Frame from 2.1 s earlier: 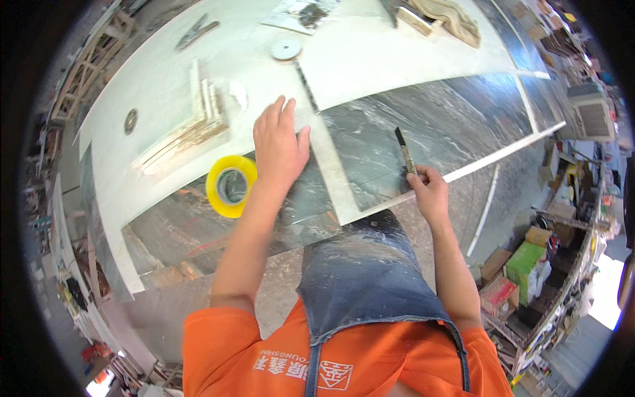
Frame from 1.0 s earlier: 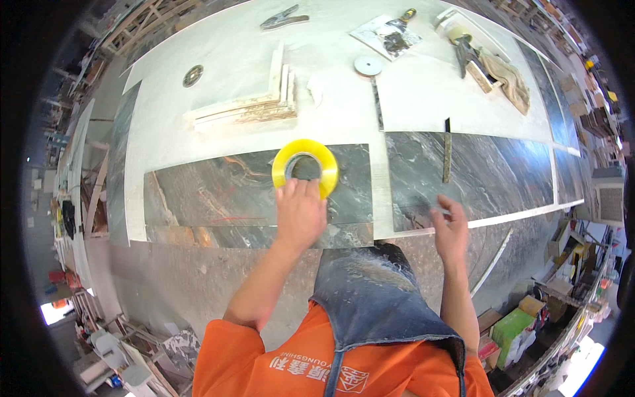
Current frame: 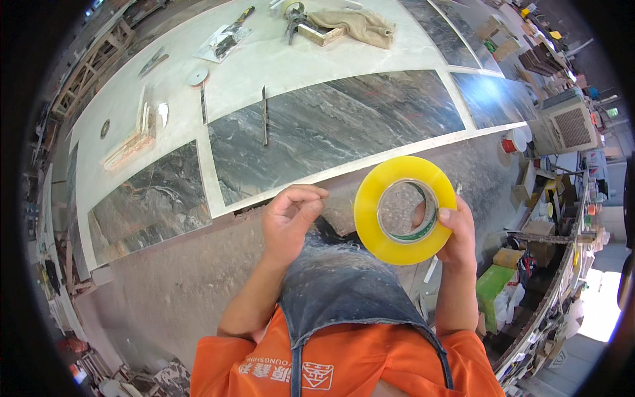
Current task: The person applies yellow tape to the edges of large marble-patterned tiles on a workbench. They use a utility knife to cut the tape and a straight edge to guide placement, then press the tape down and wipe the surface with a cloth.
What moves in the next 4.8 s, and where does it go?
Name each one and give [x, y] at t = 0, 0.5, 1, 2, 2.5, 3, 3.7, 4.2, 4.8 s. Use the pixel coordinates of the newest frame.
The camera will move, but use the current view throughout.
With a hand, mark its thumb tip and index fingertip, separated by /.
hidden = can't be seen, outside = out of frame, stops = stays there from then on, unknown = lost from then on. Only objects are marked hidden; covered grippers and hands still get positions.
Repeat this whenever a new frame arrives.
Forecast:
yellow tape roll: [406, 210] [407, 209] [388, 154] [481, 117] [479, 116] [478, 116] [489, 112] stops
left hand: [318, 205]/[317, 200] [380, 218]/[369, 216] [348, 154]/[342, 159] [211, 202]/[211, 207] [210, 202]/[210, 208] [209, 202]/[209, 208] [190, 218]/[191, 220] [197, 216]/[192, 217] [214, 199]/[204, 202]
right hand: [442, 208]/[421, 189] [423, 199]/[407, 200] [416, 150]/[408, 156] [475, 111]/[487, 112] [472, 110]/[484, 111] [470, 116]/[485, 116] [459, 117]/[467, 116] [458, 119]/[464, 117] [461, 115]/[467, 113]

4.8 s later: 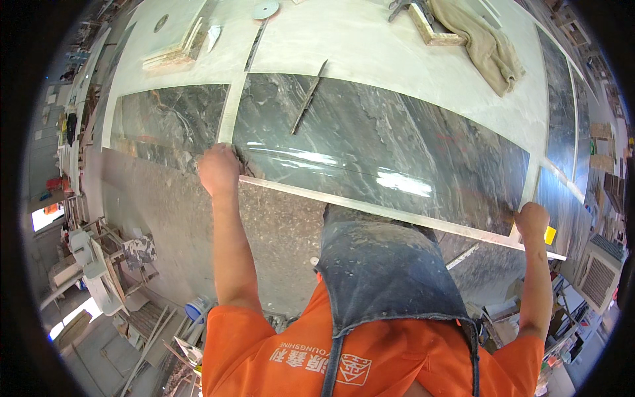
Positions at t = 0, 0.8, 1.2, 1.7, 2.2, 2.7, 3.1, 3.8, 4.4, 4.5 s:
yellow tape roll: [545, 234] [544, 232] [545, 234] [544, 234] [524, 224] [528, 227] [545, 231] stops
left hand: [228, 149]/[220, 145] [322, 119]/[295, 92] [264, 108]/[237, 91] [238, 109]/[216, 96] [340, 129]/[320, 105] [504, 184]/[495, 161] [501, 182]/[494, 160] [503, 183]/[495, 158] [271, 120]/[238, 115] [255, 115]/[226, 108]
right hand: [519, 213]/[526, 216] [517, 214]/[524, 215] [519, 214]/[525, 216] [518, 214]/[524, 217] [519, 220]/[531, 224] [530, 231]/[528, 226] [546, 235]/[544, 228] [548, 229]/[549, 212] [468, 198]/[468, 182] [417, 176]/[416, 159]

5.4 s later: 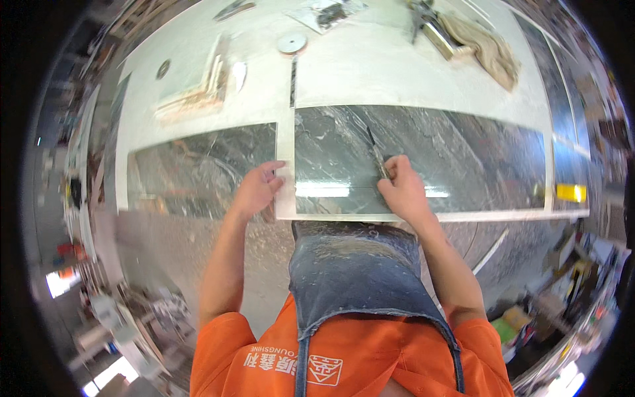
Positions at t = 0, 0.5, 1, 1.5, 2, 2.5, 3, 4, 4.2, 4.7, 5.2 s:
yellow tape roll: [570, 193] [570, 193] [570, 193] [570, 193] [570, 193] [570, 193] [570, 193] [566, 195] [566, 196] [563, 199] [560, 200]
utility knife: [378, 156] [301, 198] [294, 204] [298, 231] [360, 275] [471, 345] [500, 339] [551, 214] [552, 207] [550, 200] [550, 198]
left hand: [282, 182]/[285, 168] [297, 194]/[300, 182] [298, 184]/[296, 188] [299, 183]/[298, 187] [324, 238]/[325, 237] [439, 330]/[441, 328] [475, 321]/[486, 309] [566, 191]/[563, 188] [568, 192]/[563, 190] stops
right hand: [385, 181]/[390, 166] [310, 225]/[315, 212] [301, 224]/[311, 214] [304, 251]/[313, 241] [340, 284]/[352, 267] [436, 333]/[437, 323] [481, 321]/[478, 322] [537, 230]/[537, 225] [539, 223]/[537, 220] [537, 219]/[537, 214] [538, 215]/[536, 212]

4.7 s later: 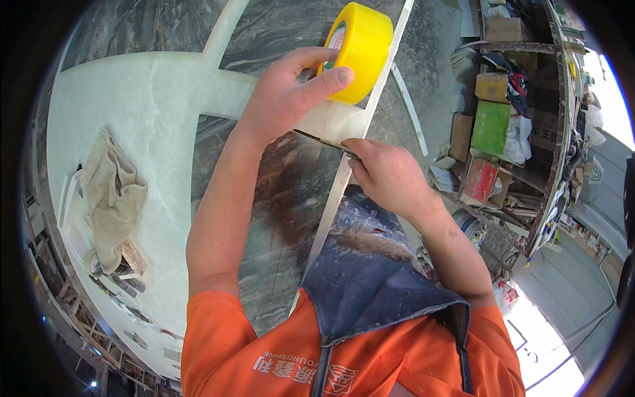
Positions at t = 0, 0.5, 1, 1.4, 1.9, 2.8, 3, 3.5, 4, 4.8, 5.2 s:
yellow tape roll: [356, 54] [358, 56] [360, 57] [370, 59] [358, 58] [221, 234] [219, 236] [228, 250] stops
utility knife: [330, 144] [326, 141] [377, 164] [347, 146] [408, 139] [320, 11] [339, 16] stops
large dark marble tile: [258, 223] [258, 223] [258, 223] [258, 223] [258, 223] [258, 223] [258, 223] [242, 310] [249, 305] [248, 264] [252, 283]
left hand: [344, 74]/[338, 58] [349, 77]/[342, 60] [347, 75]/[340, 60] [353, 82]/[348, 69] [335, 85]/[339, 71] [261, 221]/[239, 221] [262, 221]/[233, 218] [246, 325]/[241, 339] [255, 331]/[254, 343] [250, 340]/[253, 349] [273, 252]/[260, 256]
right hand: [356, 164]/[350, 147] [351, 157]/[346, 146] [397, 183]/[391, 166] [366, 160]/[356, 143] [419, 151]/[407, 137] [346, 33]/[331, 10] [304, 139]/[280, 115] [278, 108]/[282, 68] [270, 111]/[286, 82] [284, 169]/[276, 141] [411, 53]/[403, 38]

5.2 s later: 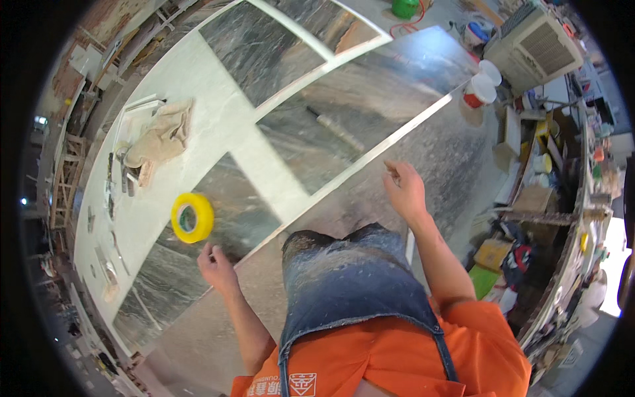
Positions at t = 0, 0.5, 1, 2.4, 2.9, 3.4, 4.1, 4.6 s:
narrow dark marble strip: [402, 114] [402, 114] [419, 114] [406, 128] [406, 129] [421, 122] [426, 123] [421, 131]
left hand: [215, 248]/[207, 245] [290, 204]/[275, 197] [279, 218]/[267, 216] [296, 208]/[281, 202] [292, 215]/[277, 209] [284, 227]/[270, 221] [262, 231]/[250, 228] [255, 248]/[242, 242]
right hand: [382, 176]/[383, 164] [461, 122]/[459, 114] [474, 71]/[471, 62] [476, 71]/[472, 65] [475, 74]/[471, 67] [478, 75]/[474, 69] [475, 72]/[472, 67] [473, 72]/[469, 67]

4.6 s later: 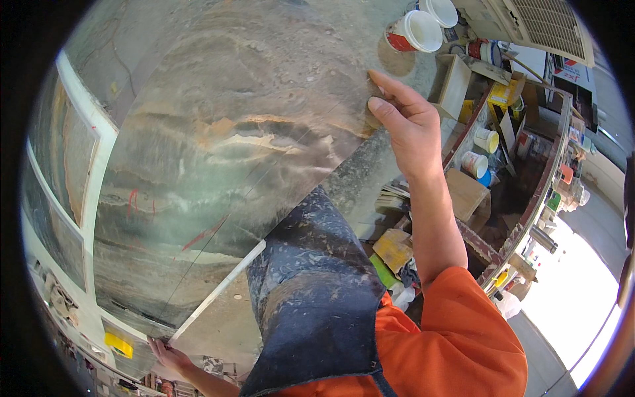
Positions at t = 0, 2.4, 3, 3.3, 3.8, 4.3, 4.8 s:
narrow dark marble strip: [248, 223] [229, 231] [228, 231] [238, 235] [239, 235] [230, 232] [233, 223]
left hand: [158, 341]/[148, 334] [168, 326]/[153, 321] [179, 331]/[152, 324] [181, 333]/[154, 326] [179, 334]/[153, 326] [174, 333]/[147, 326] [169, 342]/[147, 341]
right hand: [372, 101]/[372, 74] [242, 234]/[208, 216] [214, 288]/[177, 274] [222, 285]/[182, 278] [218, 287]/[181, 278] [218, 287]/[183, 274] [176, 302]/[151, 287]

